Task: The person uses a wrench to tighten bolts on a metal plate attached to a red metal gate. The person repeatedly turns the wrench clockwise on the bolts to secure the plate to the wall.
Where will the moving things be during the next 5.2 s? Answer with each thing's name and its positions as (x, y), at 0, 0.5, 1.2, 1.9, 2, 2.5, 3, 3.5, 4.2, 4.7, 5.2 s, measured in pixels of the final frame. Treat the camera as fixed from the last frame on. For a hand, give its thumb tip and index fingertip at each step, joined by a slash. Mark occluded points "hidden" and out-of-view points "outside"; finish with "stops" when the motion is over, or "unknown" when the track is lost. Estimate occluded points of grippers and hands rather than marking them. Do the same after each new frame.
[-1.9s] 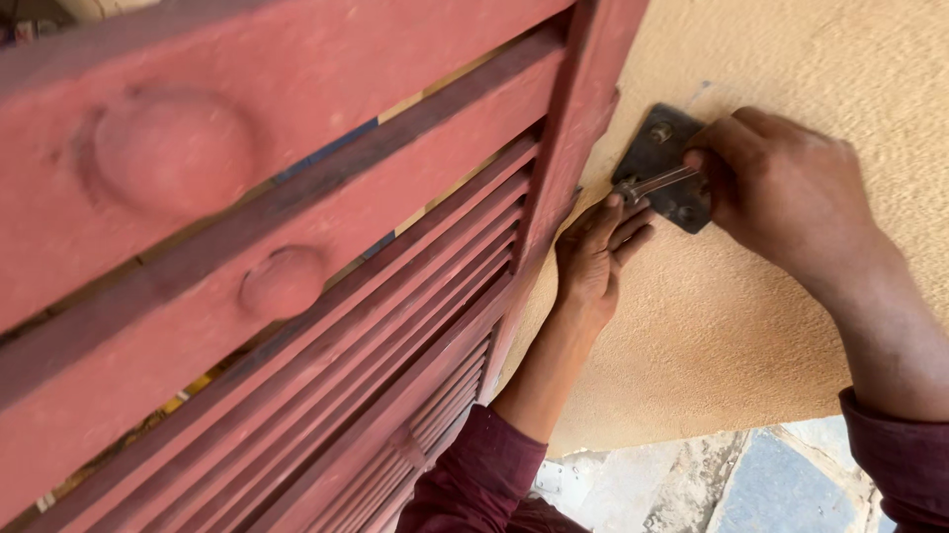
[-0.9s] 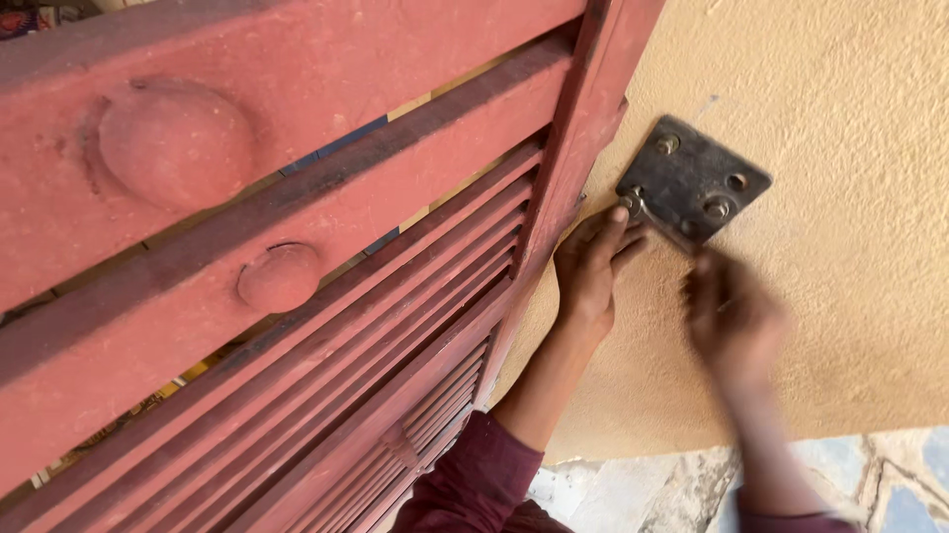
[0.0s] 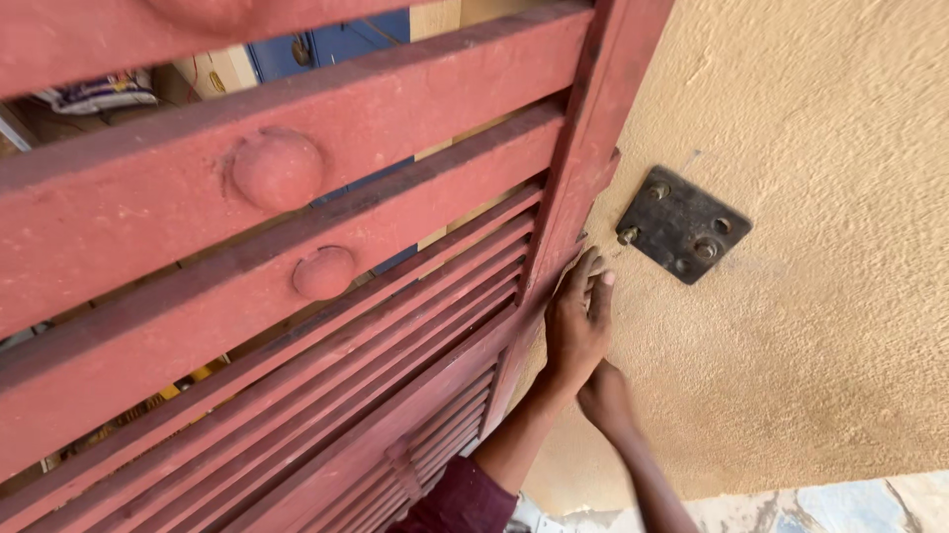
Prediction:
steel open-end wrench: (638, 249) (666, 243) (628, 219) (623, 229) (624, 228) (601, 244) (620, 431) (648, 405) (631, 215) (635, 214) (629, 226)
brass-coloured bolt with nut: (627, 235) (627, 235) (600, 227) (589, 230) (590, 228) (619, 235) (612, 230) (606, 223) (577, 233) (566, 237) (551, 236)
left hand: (610, 273)/(596, 247) (582, 246)/(593, 233) (589, 240)/(593, 230) (582, 241)/(584, 230) (582, 243)/(584, 232) (591, 248)/(578, 225) (613, 238)/(607, 251) (600, 227)/(599, 249) (588, 236)/(593, 226) stops
right hand: (584, 363)/(583, 352) (709, 238)/(717, 242) (655, 204)/(663, 204) (647, 224)/(655, 229) (654, 231)/(659, 238) (566, 297)/(572, 282) (596, 447)/(595, 442) (668, 419)/(665, 404) (663, 193)/(666, 193) (669, 192)/(670, 181) (670, 205)/(672, 208)

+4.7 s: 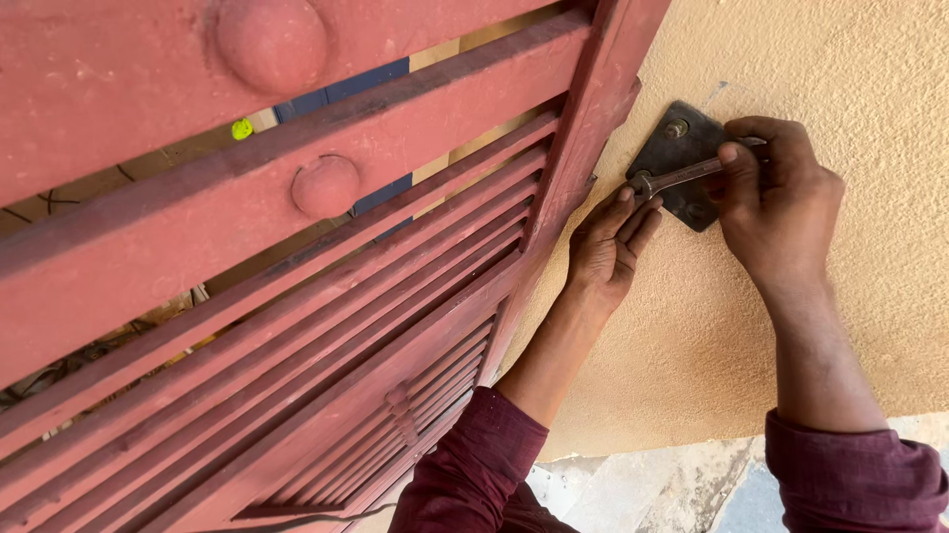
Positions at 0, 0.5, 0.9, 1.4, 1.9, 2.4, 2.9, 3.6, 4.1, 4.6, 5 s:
steel open-end wrench: (694, 170) (685, 183) (669, 251) (628, 222) (616, 204) (648, 212) (705, 225) (654, 183) (629, 292) (614, 362) (701, 299)
brass-coloured bolt with nut: (639, 185) (621, 177) (637, 193) (666, 214) (645, 199) (622, 198) (622, 198) (608, 192) (620, 196) (618, 193) (624, 187)
left hand: (628, 197)/(639, 188) (628, 198)/(636, 188) (655, 242)/(649, 250) (624, 242)/(613, 209) (607, 238)/(598, 199) (612, 242)/(596, 216) (603, 209)/(614, 203) (609, 205)/(618, 197) (612, 216)/(616, 221) (620, 200)/(615, 207) (629, 192)/(617, 190)
right hand: (736, 146)/(738, 135) (734, 161)/(735, 165) (684, 282)/(678, 281) (587, 256)/(598, 235) (583, 257)/(589, 239) (582, 325)/(581, 307) (744, 227)/(746, 221) (676, 170)/(681, 167) (566, 316)/(566, 307) (602, 384)/(597, 379) (740, 308)/(737, 304)

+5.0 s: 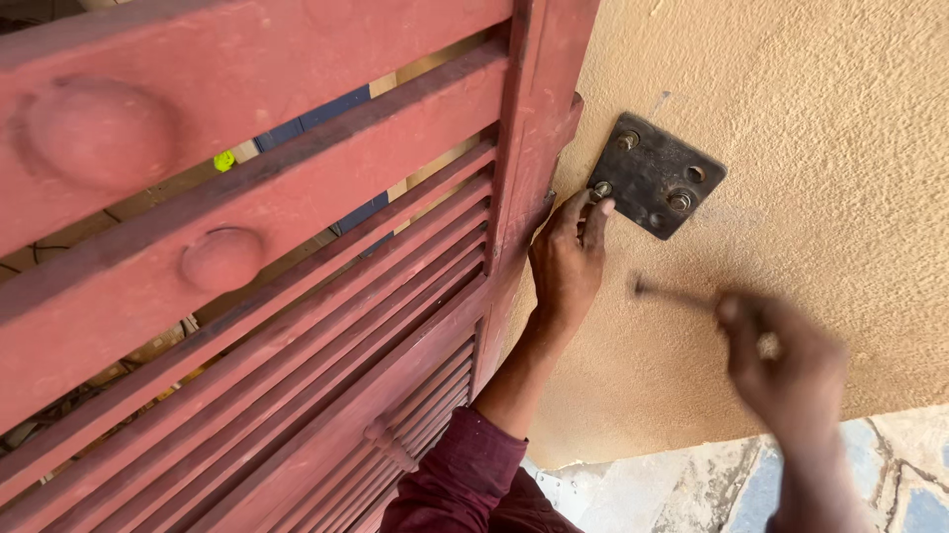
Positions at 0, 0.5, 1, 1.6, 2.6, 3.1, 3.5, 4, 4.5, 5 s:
steel open-end wrench: (690, 299) (647, 175) (609, 147) (604, 143) (629, 240) (577, 209) (642, 256) (602, 151) (597, 156) (613, 197)
brass-coloured bolt with nut: (601, 190) (597, 187) (584, 180) (587, 184) (600, 193) (594, 198) (584, 187) (564, 171) (561, 179) (565, 179)
left hand: (607, 196)/(593, 193) (587, 197)/(601, 193) (582, 193)/(591, 184) (581, 197)/(592, 186) (632, 223)/(625, 231) (575, 227)/(568, 209) (572, 219)/(576, 204) (557, 186)/(567, 176) (560, 188)/(566, 180) (556, 197)/(565, 200)
right hand: (729, 306)/(726, 302) (678, 151)/(682, 155) (624, 108)/(613, 101) (630, 99)/(609, 86) (646, 268)/(643, 257) (562, 290)/(563, 272) (677, 270)/(671, 270) (629, 128)/(641, 124) (615, 122)/(630, 119) (627, 224)/(628, 224)

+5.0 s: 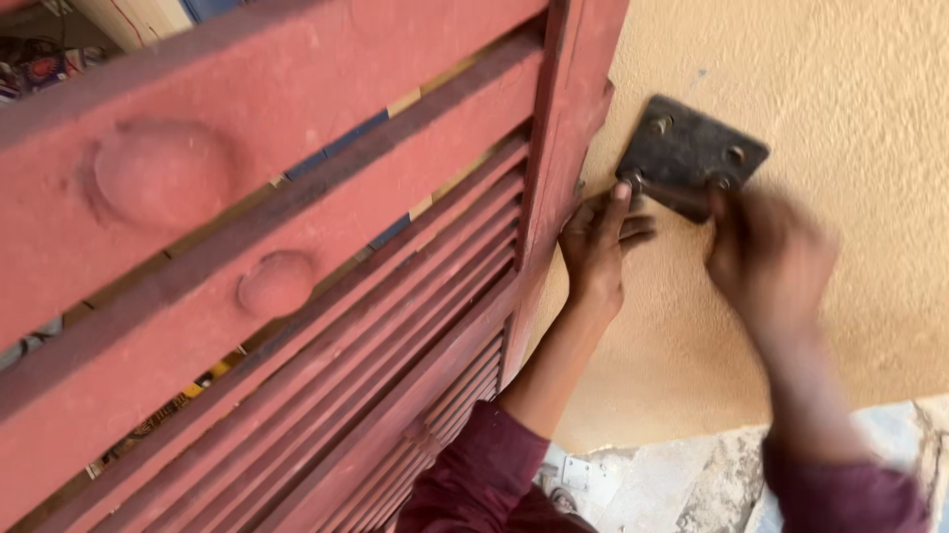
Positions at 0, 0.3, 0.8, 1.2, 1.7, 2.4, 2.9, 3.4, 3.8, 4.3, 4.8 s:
steel open-end wrench: (685, 197) (709, 198) (764, 202) (713, 158) (700, 156) (671, 344) (661, 404) (704, 429) (709, 438) (825, 251) (704, 195)
brass-coloured bolt with nut: (633, 181) (660, 170) (660, 170) (673, 182) (668, 183) (667, 186) (682, 168) (667, 189) (650, 189) (641, 160) (660, 204)
left hand: (622, 200)/(630, 202) (634, 202)/(628, 218) (652, 187)/(663, 182) (657, 195)/(667, 190) (656, 196)/(665, 190) (661, 195)/(657, 202) (690, 177)/(679, 191) (667, 200)/(653, 203) (663, 195)/(650, 213) (643, 175)/(646, 167) (604, 197)/(605, 186)
right hand: (701, 226)/(702, 226) (573, 329)/(576, 318) (804, 194)/(824, 183) (729, 123)/(756, 92) (710, 116)/(716, 99) (620, 292)/(620, 284) (669, 420)/(664, 422) (713, 439)/(711, 445) (717, 442)/(715, 444) (851, 259)/(854, 249) (723, 175)/(731, 161)

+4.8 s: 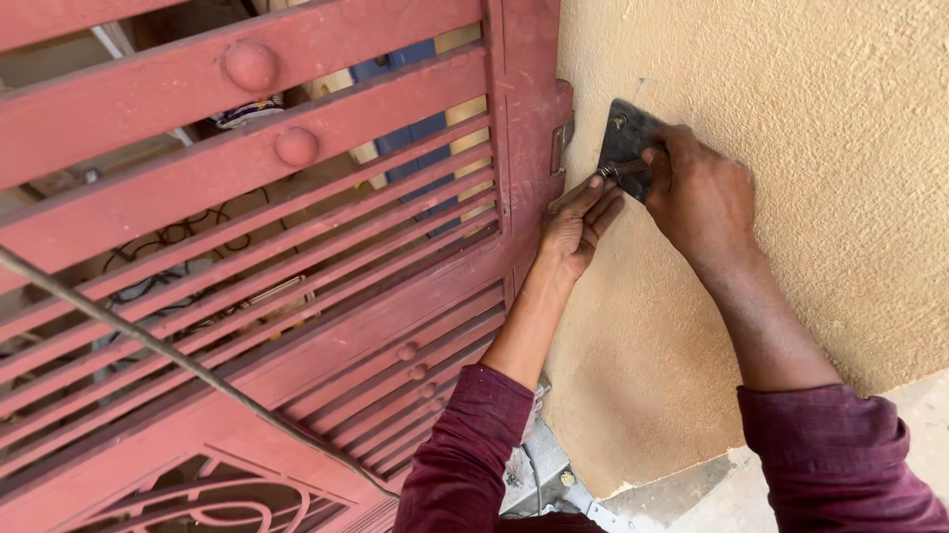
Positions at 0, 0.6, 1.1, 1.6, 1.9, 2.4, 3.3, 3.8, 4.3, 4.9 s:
steel open-end wrench: (636, 166) (625, 151) (631, 179) (622, 198) (603, 208) (654, 233) (627, 326) (616, 361) (653, 370) (661, 131)
brass-coloured bolt with nut: (607, 173) (593, 163) (595, 155) (624, 174) (617, 199) (604, 181) (604, 181) (615, 178) (625, 175) (602, 144)
left hand: (595, 181)/(604, 175) (595, 178)/(604, 175) (596, 169)/(605, 162) (622, 208)/(614, 198) (598, 226)/(580, 200) (596, 208)/(604, 199) (603, 212)/(605, 215) (620, 173)/(613, 196) (607, 192)/(605, 192) (602, 149)/(604, 167)
right hand: (651, 149)/(660, 139) (642, 126)/(647, 123) (659, 183)/(660, 191) (615, 243)/(616, 233) (593, 271)/(593, 258) (684, 245)/(681, 244) (594, 294)/(594, 288) (617, 385)/(614, 382) (683, 381)/(682, 378) (672, 120)/(678, 111)

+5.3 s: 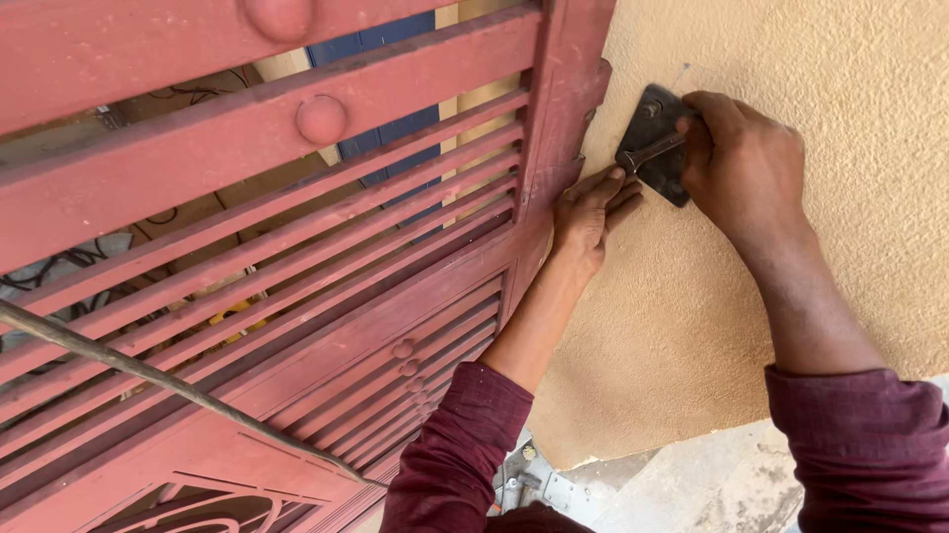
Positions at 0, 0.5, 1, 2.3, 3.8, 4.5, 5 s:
steel open-end wrench: (660, 148) (666, 158) (653, 233) (653, 162) (614, 188) (598, 239) (647, 169)
brass-coloured bolt with nut: (626, 161) (621, 161) (629, 182) (607, 168) (625, 184) (621, 185) (602, 167)
left hand: (618, 175)/(624, 168) (618, 175)/(626, 169) (630, 200)/(636, 204) (605, 178)/(610, 170) (604, 228)/(598, 188) (606, 246)/(595, 238) (595, 174)/(600, 166)
right hand: (690, 115)/(691, 108) (700, 127)/(701, 123) (675, 258)/(673, 257) (691, 138)/(695, 150) (582, 249)/(583, 240) (602, 282)/(603, 274) (687, 153)/(689, 164)

